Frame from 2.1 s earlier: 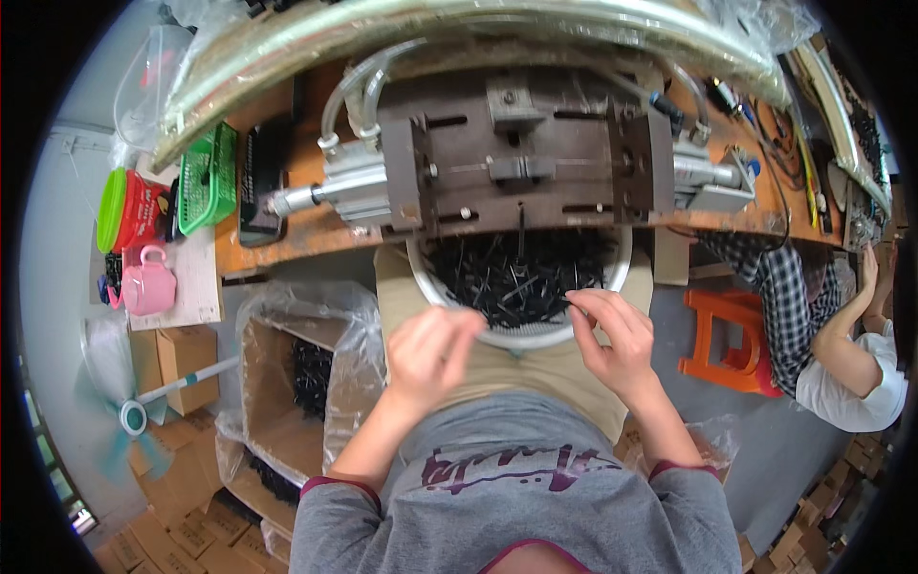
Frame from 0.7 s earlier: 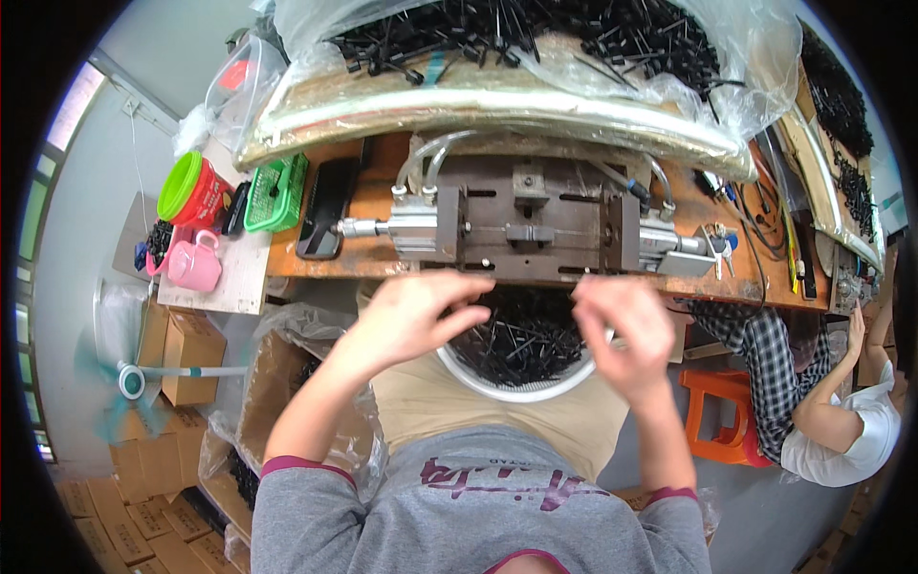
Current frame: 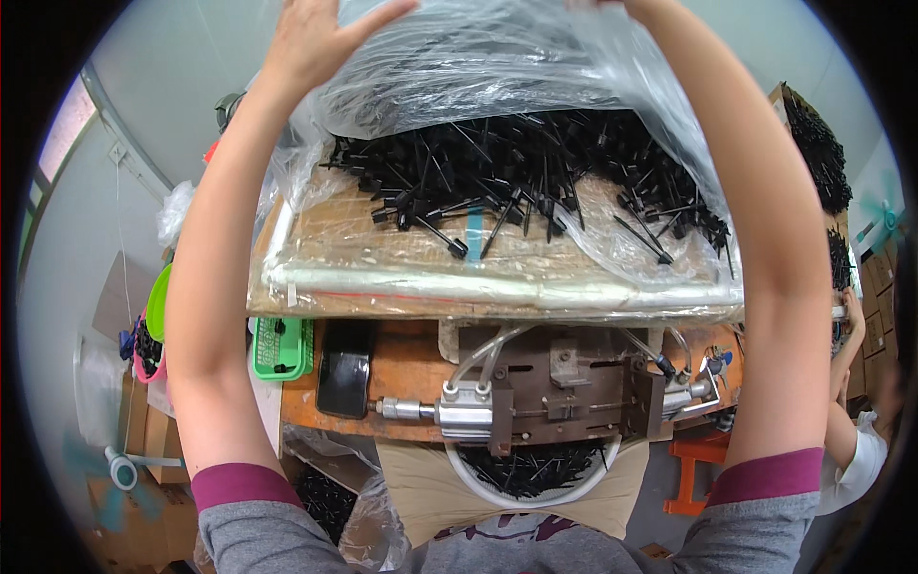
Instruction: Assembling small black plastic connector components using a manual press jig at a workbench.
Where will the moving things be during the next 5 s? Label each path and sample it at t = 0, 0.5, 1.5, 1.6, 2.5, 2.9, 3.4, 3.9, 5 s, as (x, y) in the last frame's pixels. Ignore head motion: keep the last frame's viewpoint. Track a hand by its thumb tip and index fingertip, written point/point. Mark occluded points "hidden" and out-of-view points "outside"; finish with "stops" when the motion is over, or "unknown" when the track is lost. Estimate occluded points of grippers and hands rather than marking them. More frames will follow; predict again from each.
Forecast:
large clear plastic bag of black parts: (509, 129) (528, 116) (527, 132) stops
black plastic stem with cap: hidden hidden hidden hidden (542, 456) (567, 420) (565, 391) (569, 384) (563, 392)
black plastic stem with cap: hidden hidden hidden hidden hidden hidden (653, 220) (711, 179) (680, 400)
left hand: (396, 19)/outside outside (548, 264)/(538, 250) (550, 265)/(541, 252) (544, 488)/(549, 461) (566, 489)/(567, 466) (561, 460)/(562, 445) (563, 454)/(566, 440) (557, 453)/(559, 440)
right hand: outside (593, 31)/(599, 0) (660, 210)/(662, 207) (662, 209)/(664, 206) (566, 174)/(561, 119) (598, 217)/(571, 161) (636, 230)/(640, 209) (712, 186)/(701, 165) (668, 410)/(672, 375)

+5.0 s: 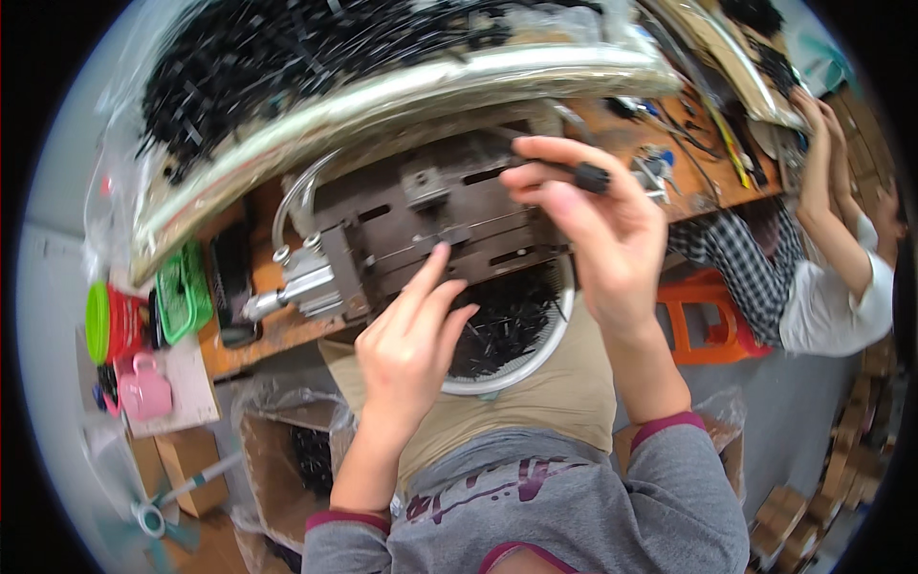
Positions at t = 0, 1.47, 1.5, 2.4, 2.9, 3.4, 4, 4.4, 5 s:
black plastic stem with cap: (567, 171) (449, 234) (449, 231) hidden hidden hidden hidden hidden hidden
black plastic stem with cap: hidden hidden hidden (429, 202) (445, 220) (445, 224) hidden hidden hidden
bunch of black plastic stems: hidden hidden hidden hidden (477, 1) outside (569, 158) (579, 267) (572, 265)
black plastic stem with cap: hidden hidden hidden hidden hidden hidden (458, 272) (442, 226) (431, 242)
left hand: (463, 309)/(451, 289) (407, 54)/(407, 44) (406, 53)/(406, 43) (455, 296)/(447, 253) (471, 305)/(465, 284) (475, 311)/(463, 289) (478, 345)/(473, 309) (472, 309)/(464, 282) (469, 328)/(464, 296)
right hand: (550, 188)/(537, 139) (489, 312)/(478, 301) (488, 311)/(477, 299) (471, 22)/(445, 2) (486, 20)/(485, 3) outside (556, 150)/(543, 142) (560, 250)/(539, 226) (566, 255)/(527, 220)

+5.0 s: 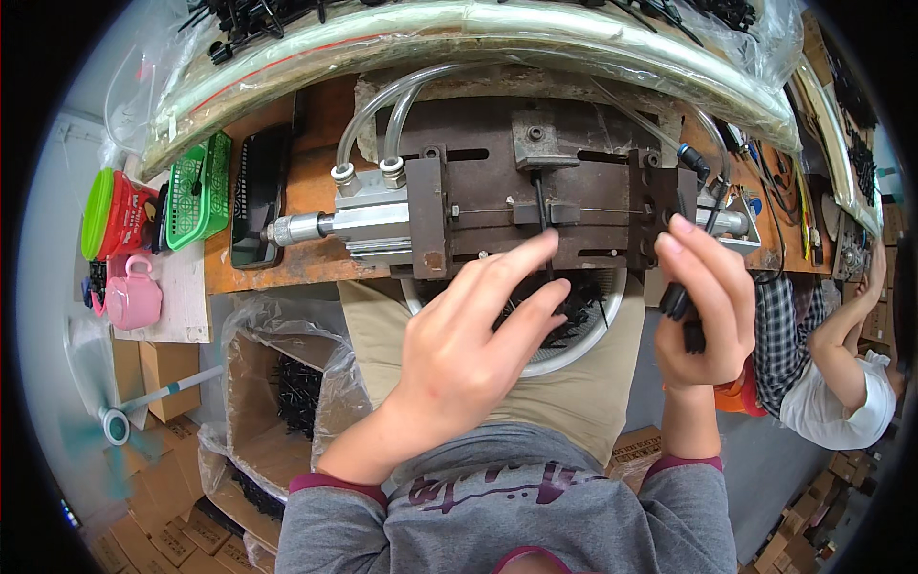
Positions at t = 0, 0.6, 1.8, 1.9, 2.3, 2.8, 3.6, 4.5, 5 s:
bunch of black plastic stems: (684, 294) (610, 310) hidden hidden hidden hidden hidden hidden hidden
black plastic stem with cap: (542, 211) (548, 229) hidden hidden hidden hidden hidden hidden hidden
black plastic stem with cap: hidden hidden (545, 197) (544, 193) (553, 223) hidden hidden hidden hidden
black plastic stem with cap: hidden hidden outside outside outside (534, 195) (546, 196) stops
black plastic stem with cap: hidden hidden hidden hidden hidden outside (701, 70) (693, 239) (678, 251)
left hand: (542, 320)/(555, 285) (593, 359)/(604, 302) outside outside outside (539, 308)/(543, 256) (550, 293)/(548, 266) (543, 298)/(554, 268) (540, 297)/(549, 272)
right hand: (672, 277)/(666, 230) (601, 337)/(603, 301) (557, 293)/(561, 280) (559, 287)/(562, 278) (563, 246)/(582, 212) (585, 8)/outside (693, 73)/(656, 23) (681, 244)/(680, 204) (655, 247)/(682, 252)

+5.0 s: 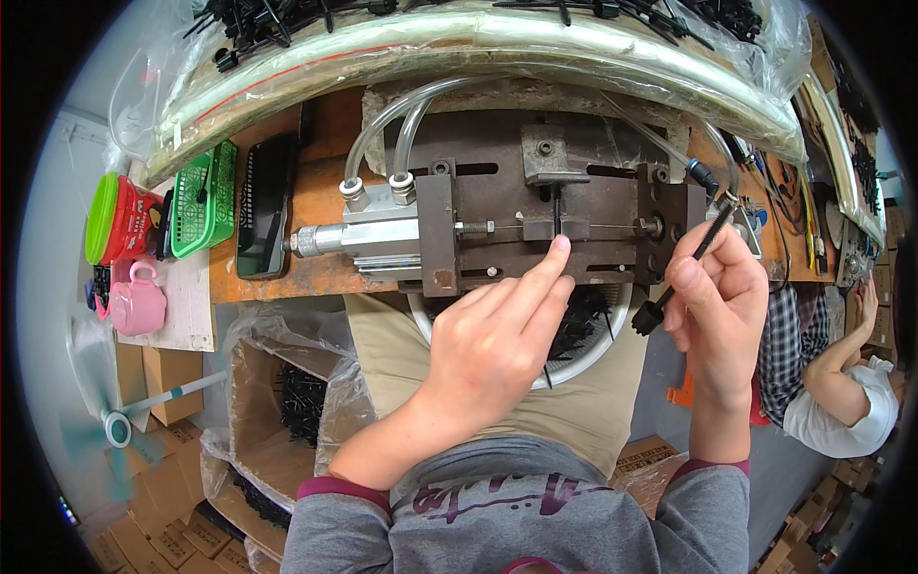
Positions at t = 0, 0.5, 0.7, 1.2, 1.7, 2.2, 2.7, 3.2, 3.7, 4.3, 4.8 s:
black plastic stem with cap: (556, 215) (552, 319) (558, 329) hidden hidden hidden hidden hidden hidden hidden hidden
black plastic stem with cap: (686, 268) (619, 315) (606, 330) (543, 273) (554, 207) (553, 207) (570, 289) hidden hidden hidden hidden
bunch of black plastic stems: hidden hidden hidden hidden hidden outside outside outside (645, 262) (715, 289) (674, 300)
left hand: (547, 312)/(557, 288) (532, 393)/(538, 364) (533, 402)/(539, 372) (543, 375)/(553, 338) (550, 308)/(554, 285) (547, 307)/(550, 285) (551, 386)/(556, 360) (575, 387)/(596, 317) (586, 310)/(595, 250) (545, 328)/(551, 305) (574, 352)/(602, 313)
right hand: (663, 265)/(689, 269) (605, 310)/(618, 308) (587, 332)/(600, 330) (610, 209)/(617, 179) (608, 7)/outside outside outside outside (601, 294)/(602, 257) (701, 289)/(675, 275) (661, 297)/(647, 294)

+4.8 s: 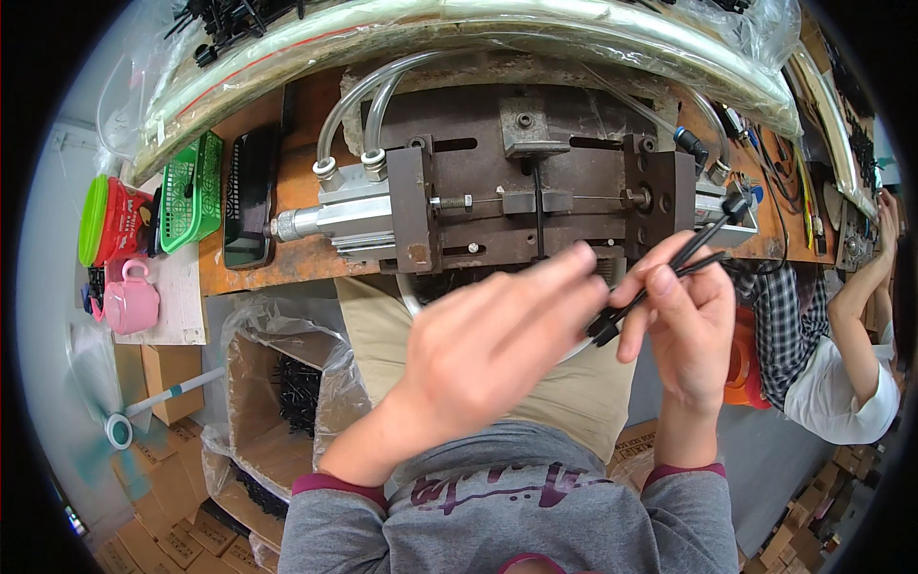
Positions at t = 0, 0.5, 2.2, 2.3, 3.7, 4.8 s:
bunch of black plastic stems: (667, 273) (689, 300) hidden hidden hidden hidden
bunch of black plastic stems: hidden hidden hidden hidden (634, 246) (631, 330)
black plastic stem with cap: hidden hidden hidden hidden (579, 278) (535, 201)
left hand: (564, 329)/(590, 287) (538, 306)/(543, 278) (532, 322)/(553, 283) (531, 318)/(548, 281) (566, 350)/(561, 245) (560, 335)/(571, 261)
right hand: (653, 270)/(639, 268) (659, 270)/(679, 209) (627, 92)/(618, 31) (635, 30)/outside (619, 196)/(616, 171) (617, 342)/(626, 325)

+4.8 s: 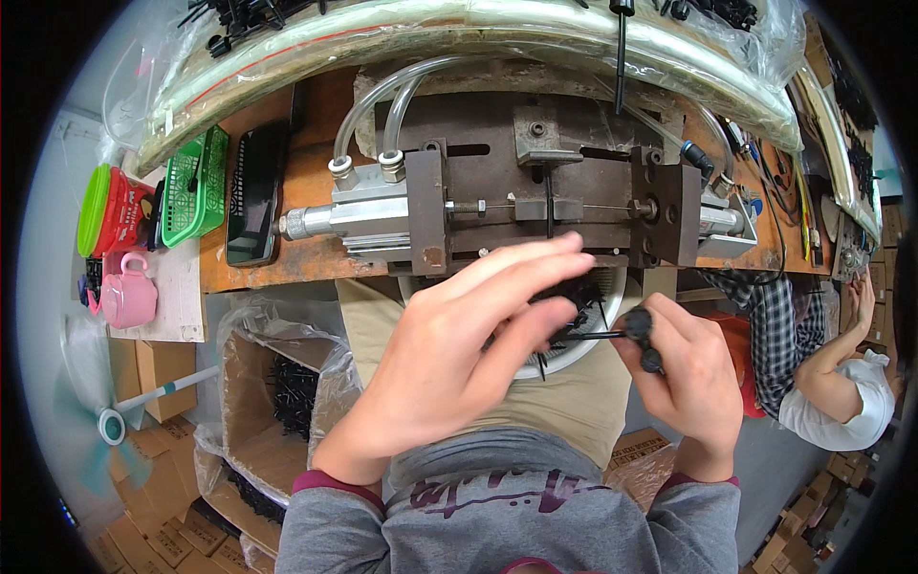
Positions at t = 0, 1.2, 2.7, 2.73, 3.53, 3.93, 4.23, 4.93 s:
bunch of black plastic stems: (635, 337) (663, 335) (653, 326) (654, 326) (704, 328) (741, 307) (661, 279) (553, 191)
black plastic stem with cap: (621, 52) (621, 52) (621, 52) (621, 52) (621, 52) (621, 52) (594, 65) (501, 122)
left hand: (569, 341)/(582, 268) (549, 303)/(561, 263) (547, 302)/(557, 268) (548, 305)/(558, 270) (555, 292)/(556, 263) (590, 246)/(586, 205) (623, 18)/(640, 3) (496, 244)/(505, 139)
right hand: (621, 349)/(632, 332) (677, 286)/(632, 326) (658, 292)/(637, 309) (658, 291)/(638, 311) (648, 324)/(645, 302) (826, 316)/(703, 244) (613, 351)/(656, 298) (550, 296)/(560, 267)

